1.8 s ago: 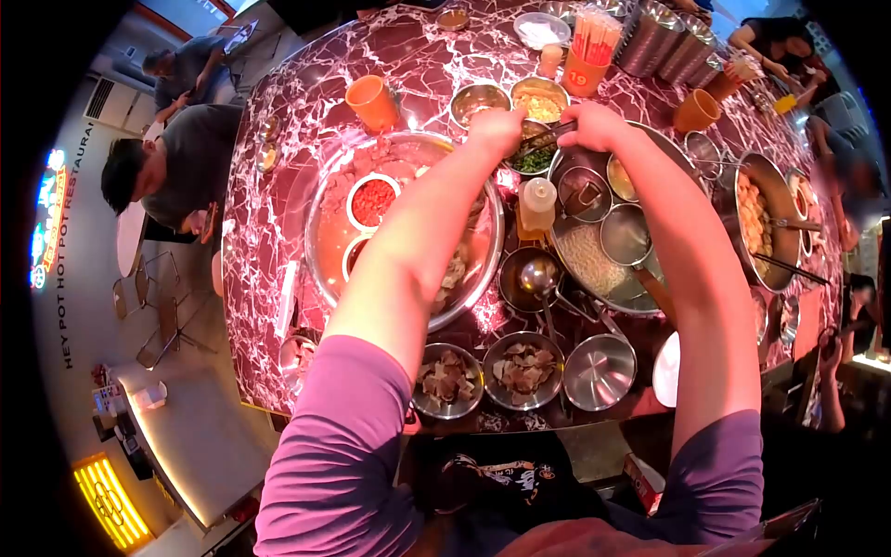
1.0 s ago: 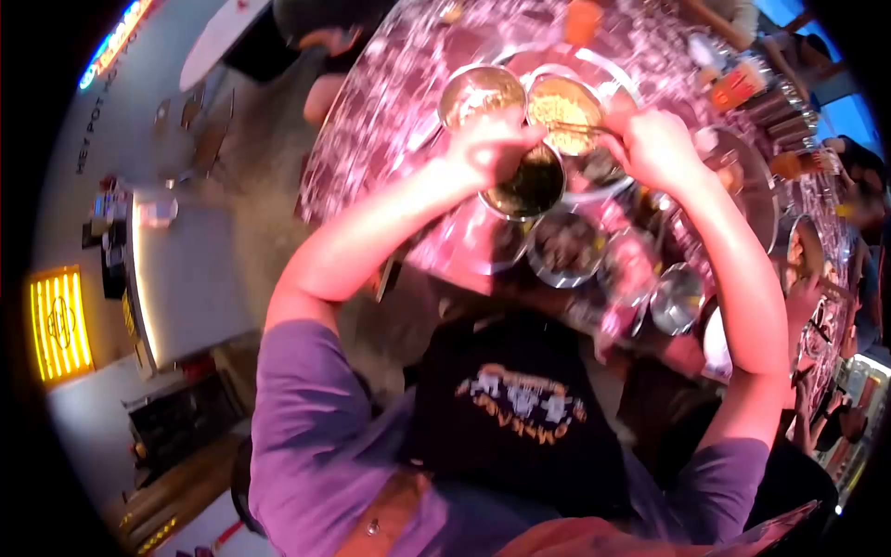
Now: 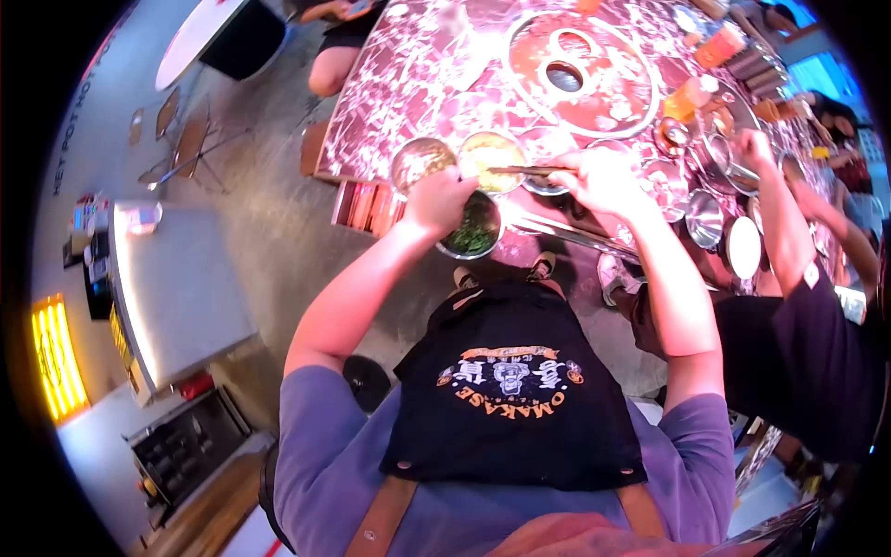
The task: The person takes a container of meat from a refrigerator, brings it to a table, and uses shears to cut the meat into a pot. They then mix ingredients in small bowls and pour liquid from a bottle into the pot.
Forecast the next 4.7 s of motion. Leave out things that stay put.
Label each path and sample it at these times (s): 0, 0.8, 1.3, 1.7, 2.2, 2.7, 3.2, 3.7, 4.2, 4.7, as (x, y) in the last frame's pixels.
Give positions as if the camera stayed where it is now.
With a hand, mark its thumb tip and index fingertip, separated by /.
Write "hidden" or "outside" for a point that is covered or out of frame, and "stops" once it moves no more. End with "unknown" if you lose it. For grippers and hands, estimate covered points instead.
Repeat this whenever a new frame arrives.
three-bowl steel condiment caddy: (461, 187) (481, 148) (584, 119) (554, 118) (584, 142) (626, 277) (642, 293) (545, 315) (530, 322) (508, 224)
metal tongs: (529, 170) (678, 251) (741, 295) (643, 260) (642, 328) (654, 381) (637, 364) (644, 371) (661, 350) (655, 297)
left hand: (460, 198)/(468, 190) (473, 155)/(477, 146) (576, 124)/(588, 118) (542, 127)/(551, 119) (575, 146)/(582, 139) (621, 287)/(628, 274) (631, 305)/(640, 290) (537, 328)/(539, 312) (529, 326)/(524, 320) (502, 230)/(503, 222)
right hand: (553, 179)/(549, 171) (685, 271)/(690, 250) (863, 256)/(868, 245) (649, 283)/(648, 271) (647, 356)/(643, 346) (660, 401)/(655, 392) (638, 378)/(636, 370) (649, 384)/(649, 373) (666, 364)/(663, 352) (671, 325)/(664, 323)

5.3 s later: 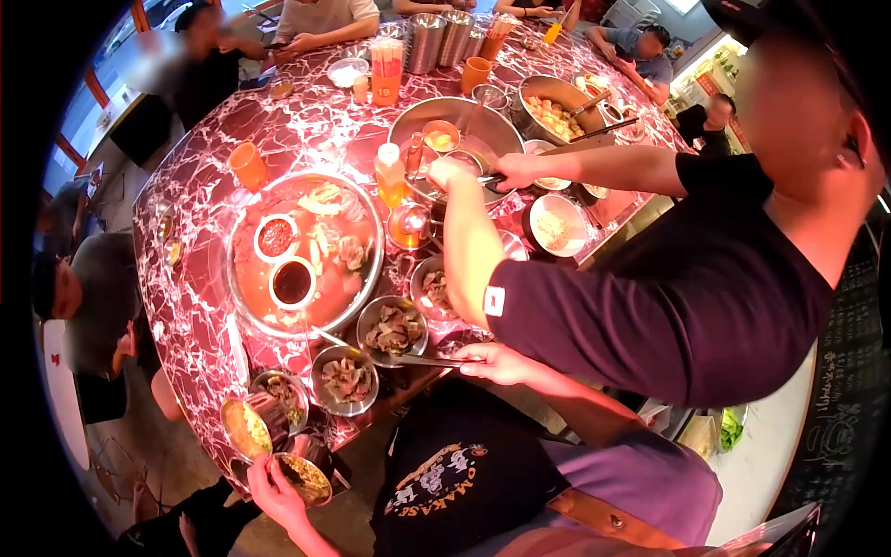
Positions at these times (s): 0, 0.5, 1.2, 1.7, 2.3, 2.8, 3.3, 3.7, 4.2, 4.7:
three-bowl steel condiment caddy: (273, 451) (280, 417) (281, 473) (292, 501) (302, 498) (315, 489) (315, 474) (311, 454) (333, 432) (331, 391)
metal tongs: (430, 361) (428, 319) (409, 385) (385, 430) (339, 452) (325, 472) (348, 404) (355, 408) (373, 414) (416, 349)
left hand: (271, 465)/(263, 458) (277, 430)/(270, 422) (282, 483)/(278, 478) (294, 506)/(290, 502) (303, 502)/(303, 495) (320, 494)/(320, 484) (321, 480)/(321, 471) (314, 462)/(316, 450) (337, 441)/(342, 429) (331, 400)/(337, 390)
right hand: (458, 370)/(447, 363) (546, 156)/(540, 149) (436, 404)/(426, 386) (413, 445)/(405, 423) (376, 458)/(364, 443) (345, 469)/(341, 458) (372, 407)/(368, 392) (383, 413)/(376, 398) (396, 416)/(402, 406) (441, 361)/(440, 345)

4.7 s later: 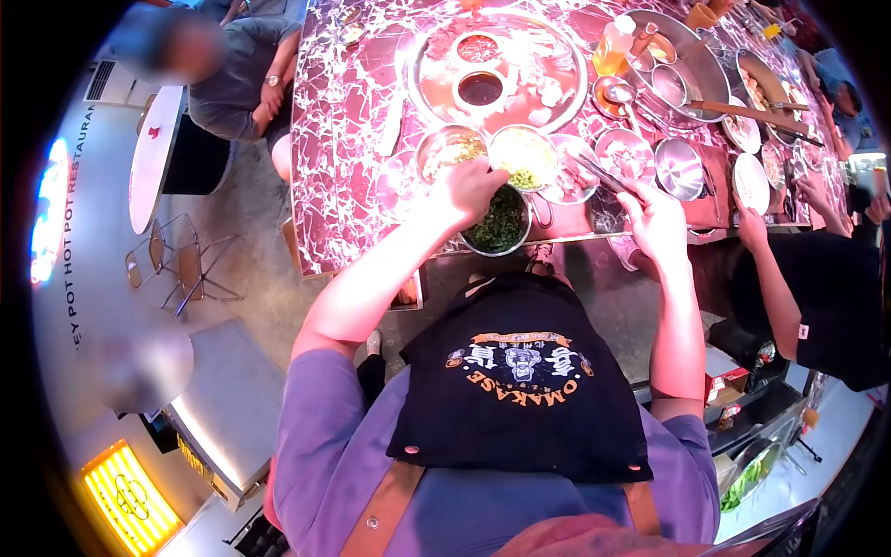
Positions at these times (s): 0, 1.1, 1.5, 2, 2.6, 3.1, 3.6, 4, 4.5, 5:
three-bowl steel condiment caddy: (491, 178) (330, 212) (342, 203) (411, 159) (411, 160) (434, 170) (463, 165) (475, 181) (438, 254) (440, 260)
metal tongs: (604, 175) (402, 191) (381, 224) (454, 194) (509, 185) (501, 196) (534, 198) (564, 161) (421, 205) (431, 236)
left hand: (487, 187)/(498, 181) (337, 207)/(333, 199) (348, 202)/(350, 195) (413, 163)/(420, 150) (408, 155)/(412, 143) (434, 173)/(447, 160) (466, 168)/(475, 159) (475, 194)/(483, 191) (444, 264)/(449, 259) (449, 270)/(448, 266)
right hand: (623, 197)/(626, 185) (429, 196)/(431, 183) (409, 224)/(406, 208) (483, 203)/(481, 191) (540, 209)/(542, 197) (545, 215)/(541, 194) (565, 221)/(565, 207) (588, 182)/(588, 162) (436, 208)/(434, 197) (446, 233)/(448, 221)

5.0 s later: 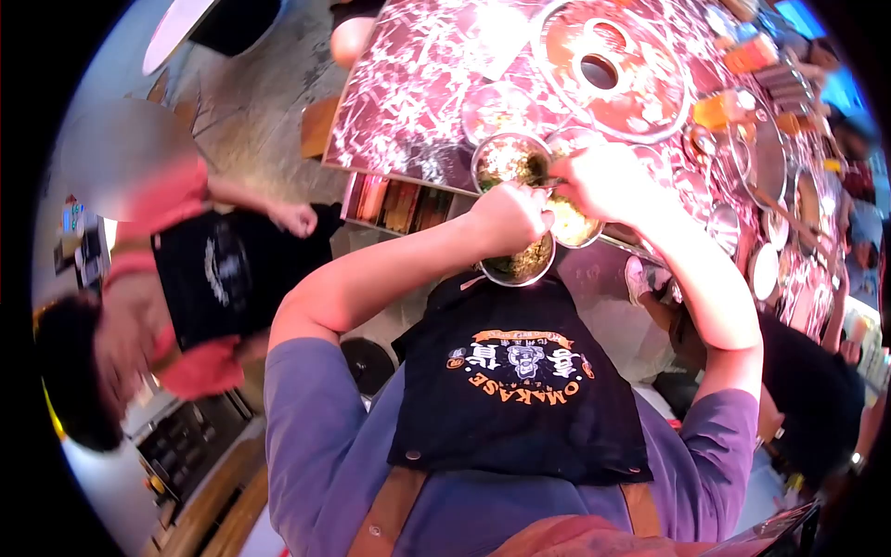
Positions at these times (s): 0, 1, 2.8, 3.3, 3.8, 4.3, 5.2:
three-bowl steel condiment caddy: (530, 209) (572, 208) hidden hidden hidden hidden (711, 55)
metal tongs: (548, 181) (658, 197) hidden hidden hidden hidden hidden
squeeze bottle of yellow oil: (721, 110) (721, 110) (755, 202) (712, 220) (676, 194) (629, 176) (717, 106)
left hand: (536, 223)/(535, 218) (568, 222)/(574, 220) (731, 69)/(732, 59) (448, 146)/(450, 141) (409, 308)/(413, 306) (405, 294)/(407, 292) (410, 315)/(415, 317)
right hand: (568, 185)/(574, 175) (666, 218)/(668, 199) (755, 196)/(759, 188) (713, 233)/(723, 221) (685, 214)/(690, 187) (645, 194)/(648, 169) (714, 98)/(725, 101)

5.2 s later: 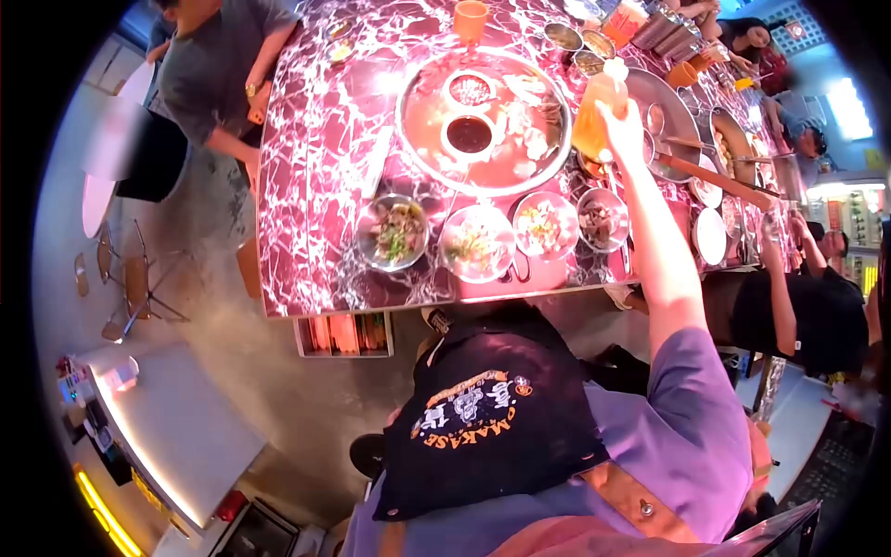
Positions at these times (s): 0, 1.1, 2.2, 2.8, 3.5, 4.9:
strainer basket with wooden handle: hidden (657, 145) (670, 147) (697, 98) (750, 147) hidden
shallow steel bowl: hidden (645, 226) (642, 164) (691, 138) (704, 153) (480, 286)
black-handled kitchen shears: hidden (691, 235) (691, 235) (691, 235) (691, 235) (674, 246)
left hand: (396, 417)/(402, 416) (640, 244)/(639, 255) (638, 167)/(637, 179) (693, 142)/(691, 146) (701, 161)/(701, 165) (448, 313)/(453, 322)
right hand: (593, 106)/(607, 100) (742, 185)/(741, 184) (705, 276)/(695, 256) (710, 259)/(723, 240) (750, 242)/(747, 243) (680, 257)/(677, 255)

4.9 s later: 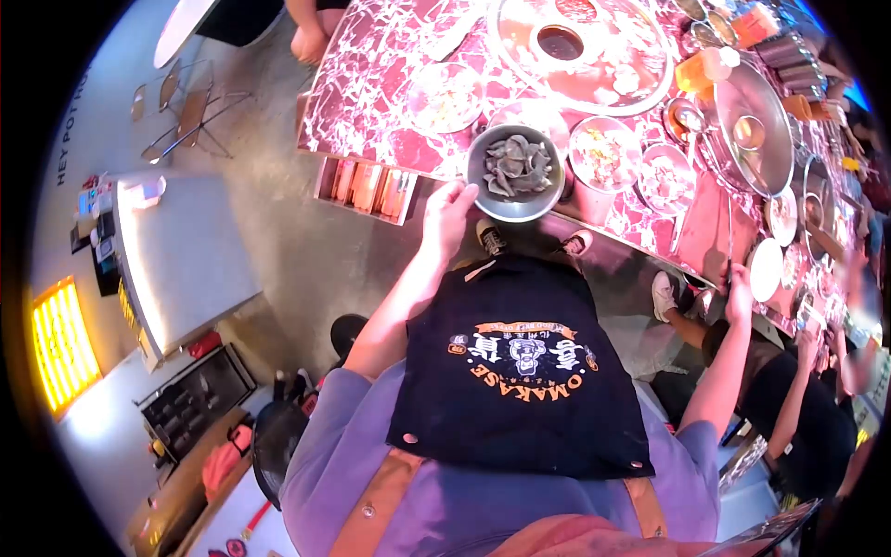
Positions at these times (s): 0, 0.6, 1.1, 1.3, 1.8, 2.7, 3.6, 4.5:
shallow steel bowl: (515, 173) (621, 187) (626, 189) (632, 196) (584, 197) (450, 161) (411, 148) (412, 151)
black-handled kitchen shears: (731, 253) (680, 239) (715, 238) (686, 232) (678, 214) (562, 192) (452, 163) (473, 128)
left hand: (470, 189)/(472, 201) (589, 188)/(585, 201) (596, 193)/(592, 207) (602, 201)/(593, 209) (551, 211)/(553, 219) (424, 180)/(426, 195) (389, 172)/(391, 181) (389, 174)/(394, 186)
right hand: (732, 268)/(730, 264) (692, 282)/(698, 248) (718, 279)/(727, 249) (701, 270)/(705, 236) (691, 252)/(692, 220) (575, 232)/(576, 189) (482, 201)/(470, 163) (500, 163)/(500, 122)

